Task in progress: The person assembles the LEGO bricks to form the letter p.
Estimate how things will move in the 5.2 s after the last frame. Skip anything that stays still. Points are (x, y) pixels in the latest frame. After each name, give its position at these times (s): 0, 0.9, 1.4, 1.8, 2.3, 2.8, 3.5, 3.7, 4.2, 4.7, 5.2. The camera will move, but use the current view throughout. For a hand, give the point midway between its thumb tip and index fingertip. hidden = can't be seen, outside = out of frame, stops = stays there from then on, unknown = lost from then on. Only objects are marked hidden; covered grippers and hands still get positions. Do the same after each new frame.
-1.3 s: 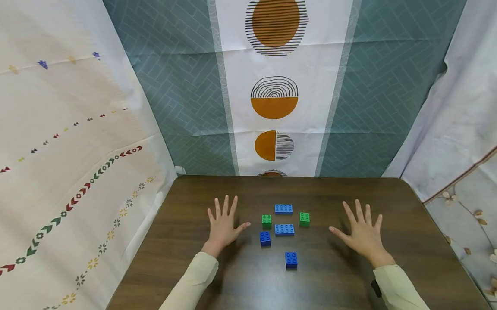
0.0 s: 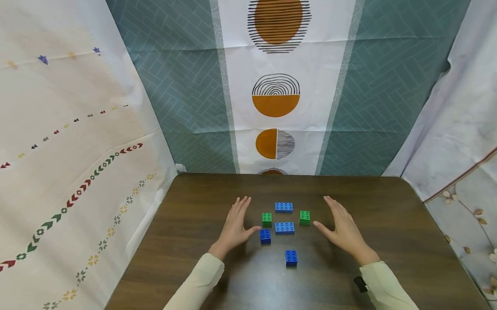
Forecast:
dark blue square brick: (291, 258) (291, 258) (291, 258) (291, 258) (291, 257) (291, 255) (287, 242) stops
dark blue square brick: (266, 237) (266, 237) (266, 237) (266, 237) (266, 237) (266, 237) (266, 237) (266, 237) (266, 236) (267, 235) (276, 230)
left hand: (253, 214) (262, 229) (261, 235) (262, 236) (262, 237) (262, 236) (262, 237) (262, 237) (262, 236) (264, 234) (272, 231)
right hand: (318, 211) (293, 232) (289, 247) (288, 255) (291, 256) (291, 254) (286, 242) stops

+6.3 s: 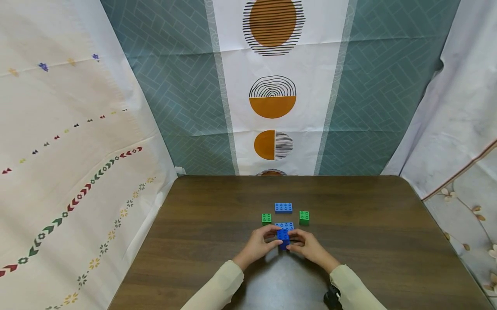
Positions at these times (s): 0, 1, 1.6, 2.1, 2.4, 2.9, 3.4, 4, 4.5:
right hand: (285, 241) (285, 242) (285, 242) (285, 242) (285, 242) (285, 242) (285, 242) (288, 234) (285, 225)

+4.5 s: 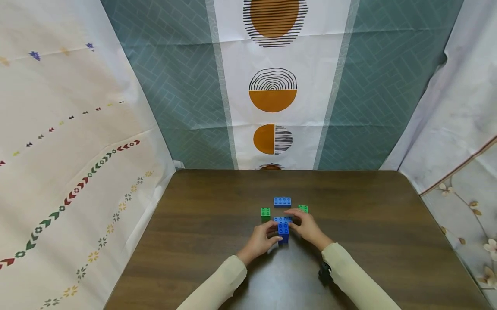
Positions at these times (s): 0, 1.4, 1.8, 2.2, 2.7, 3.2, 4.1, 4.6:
light blue long brick: (283, 220) (286, 218) (291, 215) (291, 221) (289, 226) stops

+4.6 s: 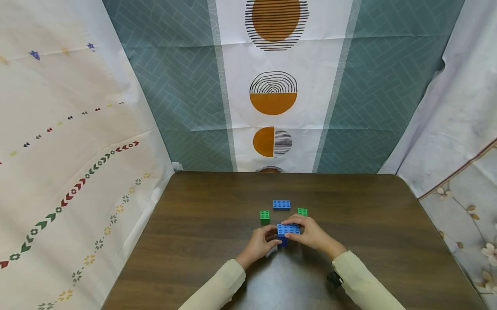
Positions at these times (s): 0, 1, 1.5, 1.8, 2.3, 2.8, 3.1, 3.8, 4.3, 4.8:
green square brick: (265, 217) (265, 217) (265, 217) (265, 217) (265, 217) (265, 217) (265, 217) (266, 217) (271, 213) (275, 210)
right hand: (281, 230) (282, 226) (279, 213) (275, 210) (268, 212) (266, 214) (265, 215) (265, 215) (269, 212) (273, 208)

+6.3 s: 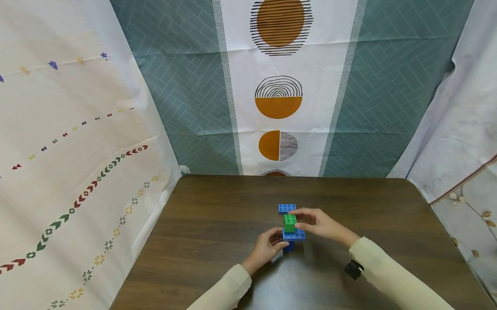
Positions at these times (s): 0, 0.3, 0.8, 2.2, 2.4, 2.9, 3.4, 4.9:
right hand: (290, 220) (290, 224) (289, 229) (287, 228) (287, 228) (287, 228) (288, 228) (304, 217)

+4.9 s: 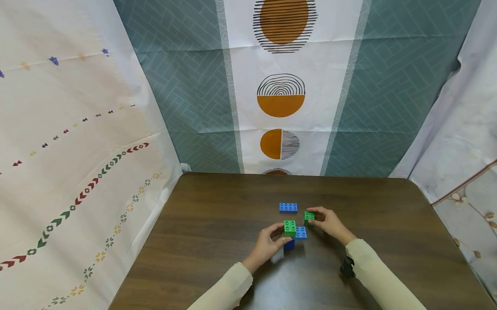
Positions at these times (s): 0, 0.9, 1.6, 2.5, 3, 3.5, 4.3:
green square brick: (309, 218) (309, 217) (311, 218) (310, 227) stops
right hand: (305, 216) (307, 214) (308, 215) (308, 225) (308, 227) (306, 227) (303, 228)

